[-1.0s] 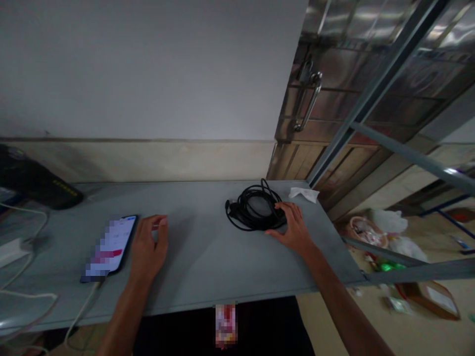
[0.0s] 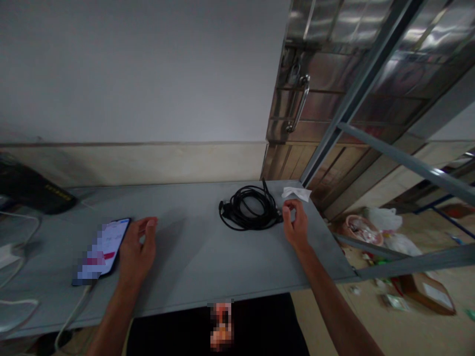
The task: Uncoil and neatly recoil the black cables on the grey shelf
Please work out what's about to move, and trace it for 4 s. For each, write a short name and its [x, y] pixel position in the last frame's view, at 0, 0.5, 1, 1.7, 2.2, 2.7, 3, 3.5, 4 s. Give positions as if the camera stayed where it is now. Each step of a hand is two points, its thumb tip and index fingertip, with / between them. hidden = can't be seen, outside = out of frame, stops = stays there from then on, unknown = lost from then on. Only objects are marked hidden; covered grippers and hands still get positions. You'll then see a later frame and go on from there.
black cable: hidden hidden hidden hidden hidden hidden hidden [267, 162] [230, 217]
left hand: [153, 223]/[155, 222] [154, 223]/[155, 222] [155, 223]/[156, 222] [155, 222]/[156, 222] [155, 223]/[155, 222] [158, 224]/[160, 223] [159, 225]/[161, 223] [159, 225]/[161, 223] [179, 251]/[193, 237]
right hand: [285, 207]/[283, 207] [284, 207]/[283, 207] [284, 207]/[282, 208] [283, 207]/[282, 208] [245, 233]/[250, 219] [247, 221]/[249, 216] [246, 205]/[252, 199] [276, 150]/[281, 159] [221, 242]/[233, 231]

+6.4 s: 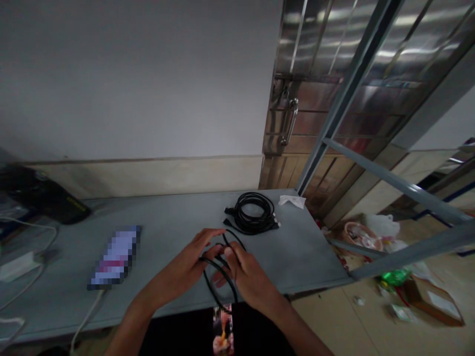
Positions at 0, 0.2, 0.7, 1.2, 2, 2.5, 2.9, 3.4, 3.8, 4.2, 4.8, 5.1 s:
black cable: [223, 269] [220, 270] [206, 253] [197, 209] [194, 227] [194, 232] [193, 233] [191, 237] [191, 232] [192, 228] [193, 230] [194, 231]
left hand: [214, 252]/[227, 233] [204, 253]/[219, 235] [192, 243]/[203, 218] [181, 199]/[186, 205] [178, 207]/[175, 227] unknown

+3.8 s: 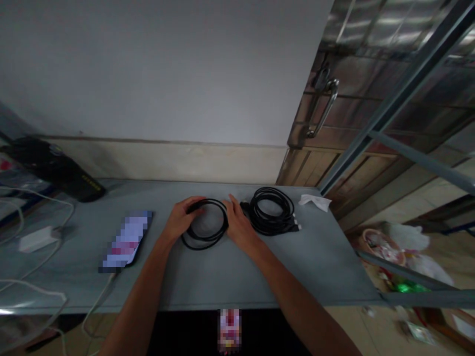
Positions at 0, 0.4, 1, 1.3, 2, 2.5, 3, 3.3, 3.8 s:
left hand: [209, 209]/[207, 199] [207, 206]/[203, 198] [209, 207]/[204, 199] [215, 211]/[212, 198] [215, 214]/[219, 205] [216, 212]/[218, 206] [204, 212]/[210, 203] [204, 205]/[208, 197] [203, 219]/[205, 214]
right hand: [230, 221]/[221, 202] [230, 222]/[222, 206] [225, 217]/[220, 200] [221, 217]/[220, 201] [222, 221]/[214, 214] [220, 218]/[219, 210] [230, 212]/[227, 204] [258, 227]/[261, 208] [265, 223]/[268, 224]

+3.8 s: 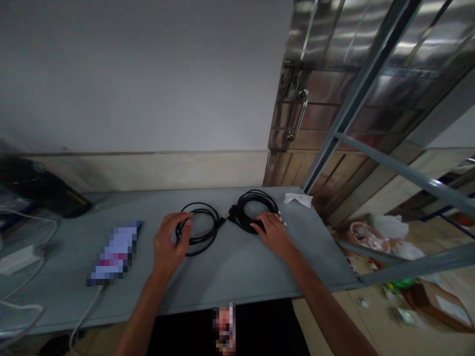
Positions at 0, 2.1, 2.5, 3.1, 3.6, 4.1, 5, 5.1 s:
black cable: hidden [244, 248] [245, 246] [242, 238] [241, 239] [226, 271] [229, 289] [223, 287]
left hand: [189, 223]/[192, 218] [234, 287]/[242, 298] [201, 275]/[213, 264] [101, 265]/[120, 248] [119, 264]/[132, 253] [179, 249]/[207, 245] [205, 252]/[221, 244] [202, 249]/[220, 241]

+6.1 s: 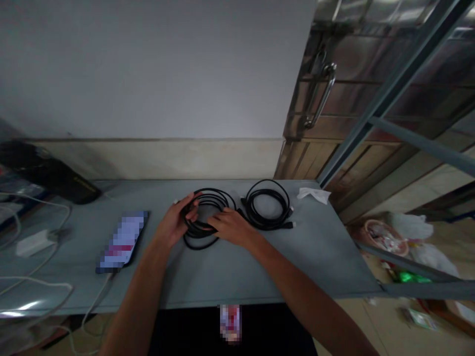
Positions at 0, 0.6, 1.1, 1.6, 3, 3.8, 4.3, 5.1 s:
black cable: [208, 213] [212, 208] [208, 207] [203, 204] [204, 212] [206, 211] [200, 212] [197, 212]
left hand: [196, 193]/[197, 196] [193, 195]/[207, 196] [185, 196]/[203, 189] [183, 194]/[191, 189] [195, 210]/[187, 204] [202, 212]/[201, 206] [214, 232]/[214, 224] [205, 224]/[205, 217]
right hand: [206, 231]/[209, 226] [206, 230]/[210, 222] [200, 231]/[204, 223] [218, 217]/[206, 217] [223, 213]/[216, 207] [207, 234]/[211, 220] [222, 216]/[217, 210] [253, 224]/[257, 217]

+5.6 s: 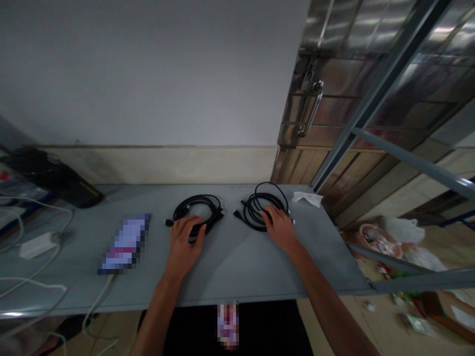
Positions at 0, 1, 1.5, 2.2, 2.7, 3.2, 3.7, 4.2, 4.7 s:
black cable: hidden [325, 200] [268, 218] [262, 220] [261, 214] [279, 165] [282, 125] [289, 155] [265, 189]
left hand: [204, 226]/[204, 221] [243, 264]/[246, 229] [243, 231]/[245, 222] [247, 206]/[253, 204] [244, 205]/[249, 198] [252, 209]/[253, 205] [263, 221]/[261, 218] [256, 216]/[252, 216] [242, 202]/[241, 198]
right hand: [262, 212]/[261, 215] [333, 206]/[325, 223] [254, 238]/[250, 234] [263, 214]/[264, 199] [271, 195]/[268, 199] [312, 129]/[298, 135] [325, 58]/[312, 91] [324, 107]/[310, 119] [288, 160]/[280, 162]

